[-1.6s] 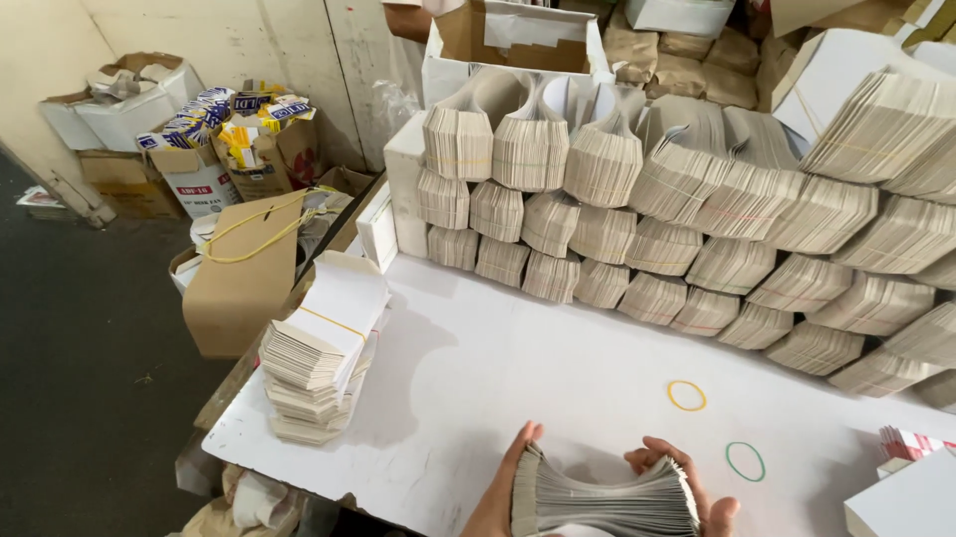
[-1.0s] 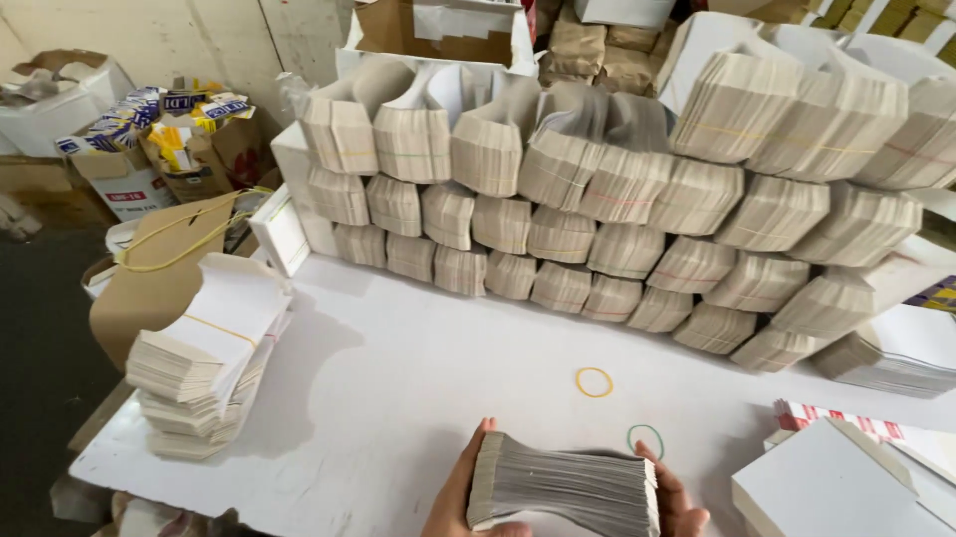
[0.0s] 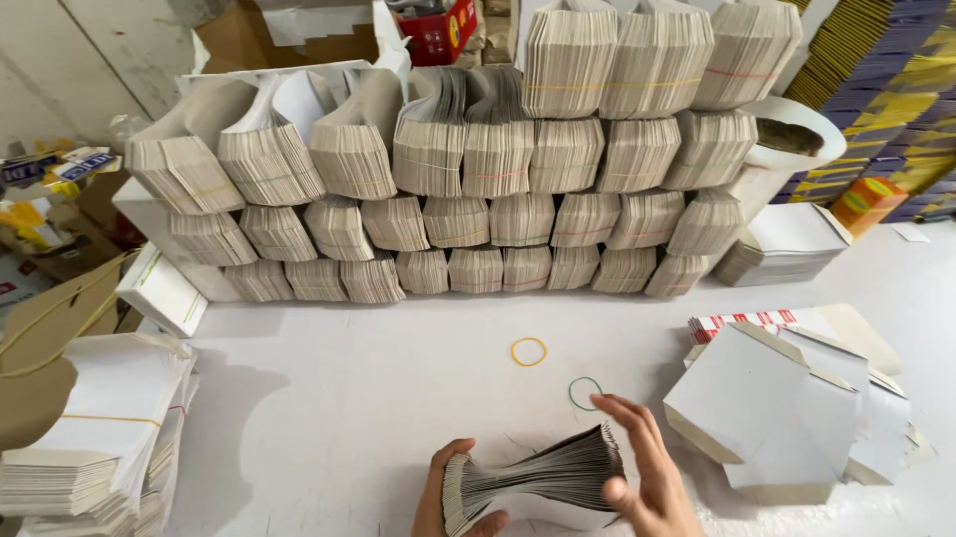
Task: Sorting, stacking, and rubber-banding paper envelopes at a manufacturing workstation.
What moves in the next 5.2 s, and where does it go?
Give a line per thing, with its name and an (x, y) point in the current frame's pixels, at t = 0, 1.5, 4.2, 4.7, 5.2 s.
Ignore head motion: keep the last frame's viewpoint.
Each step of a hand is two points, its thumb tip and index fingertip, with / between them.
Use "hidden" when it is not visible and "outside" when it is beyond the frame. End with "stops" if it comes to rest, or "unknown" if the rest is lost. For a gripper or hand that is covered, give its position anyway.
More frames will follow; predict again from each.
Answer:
thick stack of grey-white paper envelopes: (535, 480) (518, 509) (631, 491) (533, 483) (516, 434)
left hand: (513, 509)/(472, 440) outside/(435, 504) unknown
right hand: (608, 485)/(595, 405) outside/(617, 444) (666, 482)/(638, 468) (689, 500)/(609, 439) (562, 314)/(529, 359)

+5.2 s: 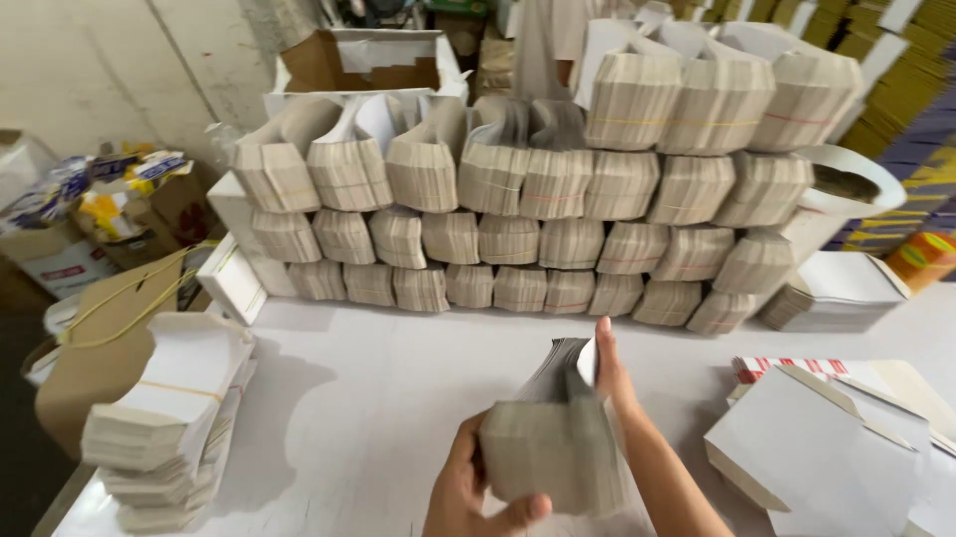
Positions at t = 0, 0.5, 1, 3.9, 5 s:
thick stack of grey-white paper envelopes: (556, 433) (618, 391) (624, 395) (612, 393) (606, 405)
left hand: (541, 484)/(507, 407) (587, 423)/(553, 370) (601, 411)/(565, 353) (589, 424)/(543, 404) (598, 443)/(556, 435)
right hand: (605, 327)/(568, 369) (604, 372)/(571, 395) (607, 394)/(603, 384) unknown

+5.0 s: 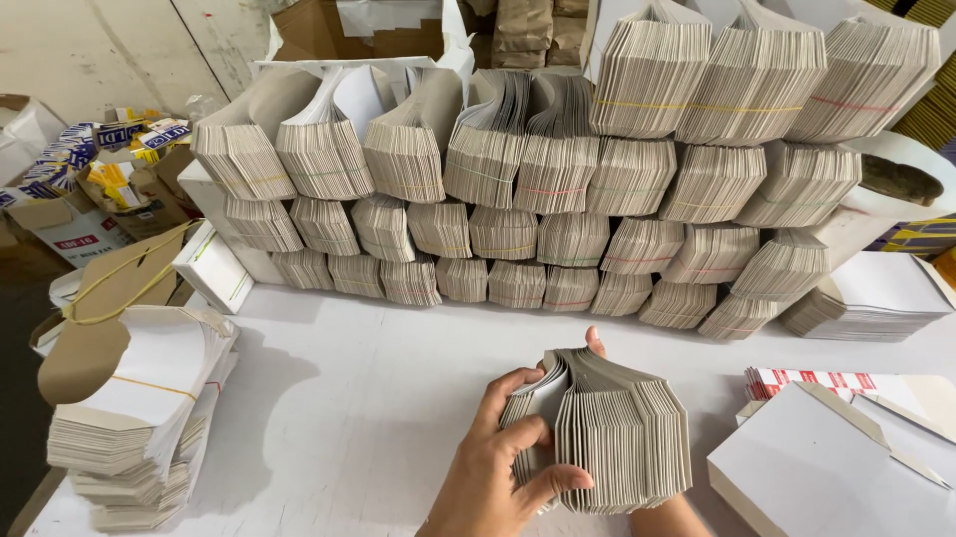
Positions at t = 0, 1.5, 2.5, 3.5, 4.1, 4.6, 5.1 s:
thick stack of grey-white paper envelopes: (600, 428) (596, 428) (591, 429) (586, 427) stops
left hand: (584, 483)/(541, 460) (590, 486)/(545, 448) (570, 461)/(545, 453) (578, 478)/(538, 452) (574, 467)/(539, 437) (568, 456)/(551, 431) (579, 470)/(548, 431)
right hand: (567, 399)/(591, 336) (568, 389)/(580, 347) (592, 354)/(563, 384) (580, 362)/(560, 375) (590, 353)/(562, 374) (599, 333)/(554, 371) (602, 331)/(552, 369)

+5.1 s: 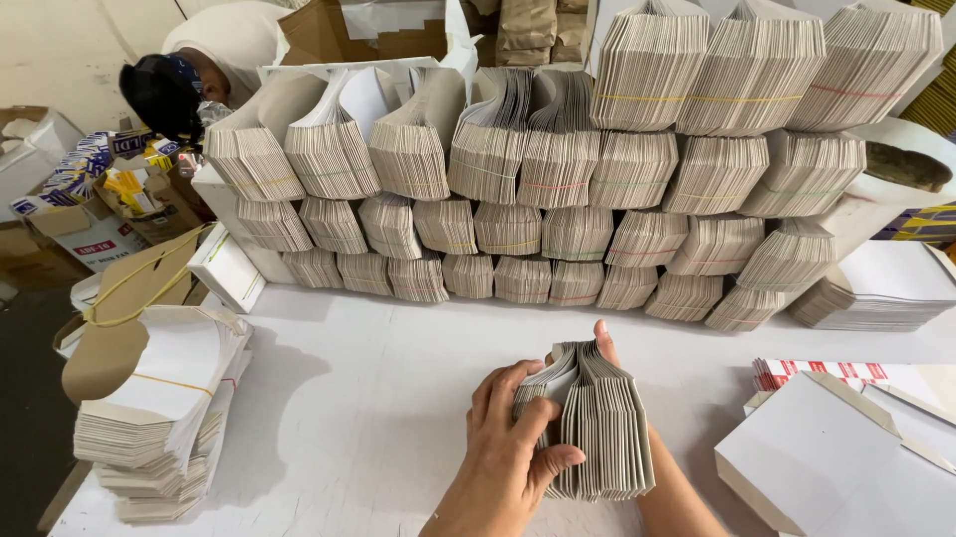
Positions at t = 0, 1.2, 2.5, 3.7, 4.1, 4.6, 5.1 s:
left hand: (584, 458)/(553, 422) (596, 472)/(557, 441) (600, 473)/(559, 443) (586, 461)/(564, 453) (608, 488)/(560, 454) (609, 487)/(563, 454) (593, 464)/(566, 412)

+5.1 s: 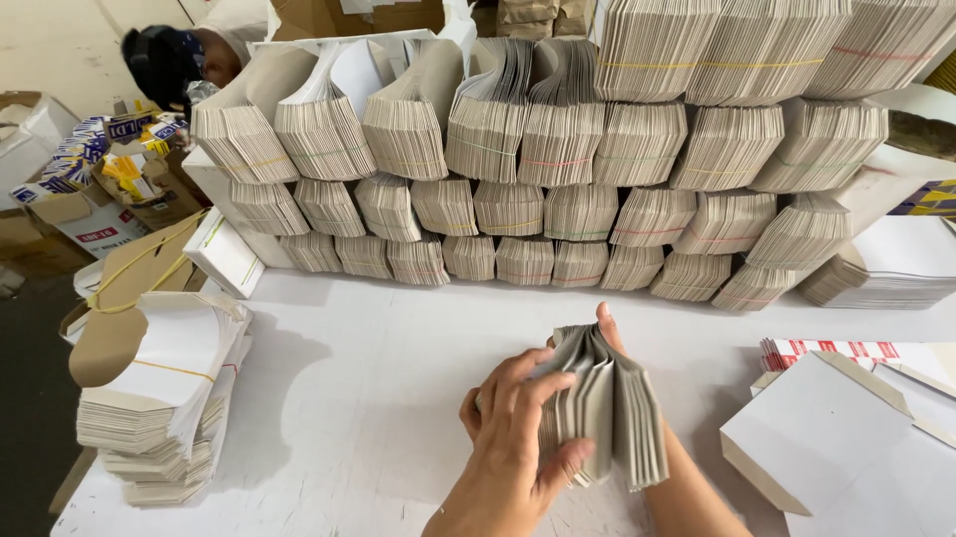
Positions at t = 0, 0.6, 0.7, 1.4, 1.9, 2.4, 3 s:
thick stack of grey-white paper envelopes: (586, 406) (574, 407) (574, 407) (575, 407) (553, 407) (489, 409) (507, 462)
left hand: (595, 449)/(567, 396) (623, 468)/(567, 443) (622, 465)/(571, 439) (613, 460)/(566, 439) (607, 477)/(539, 403) (470, 451)/(393, 390) (469, 486)/(419, 408)
right hand: (609, 307)/(557, 348) (605, 308)/(550, 347) (606, 308)/(550, 346) (605, 306)/(553, 345) (610, 314)/(559, 336) (583, 372)/(542, 357) (615, 455)/(567, 389)

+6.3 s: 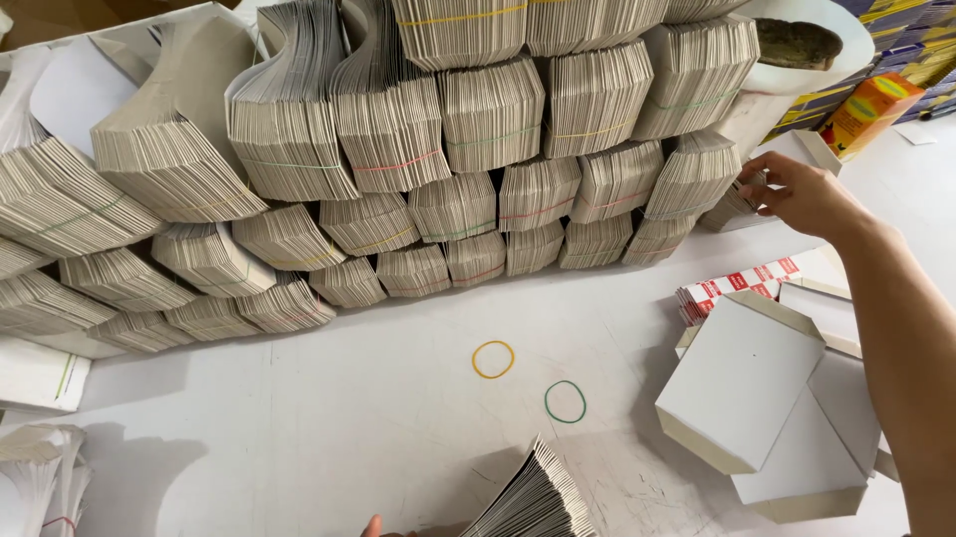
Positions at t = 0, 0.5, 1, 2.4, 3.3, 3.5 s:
thin bunch of white paper envelopes: (795, 154) (842, 117) (552, 455) outside outside outside
right hand: (745, 191)/(743, 179) (857, 149)/(869, 122) (580, 523)/(565, 496) outside outside/(484, 531) outside/(471, 524)

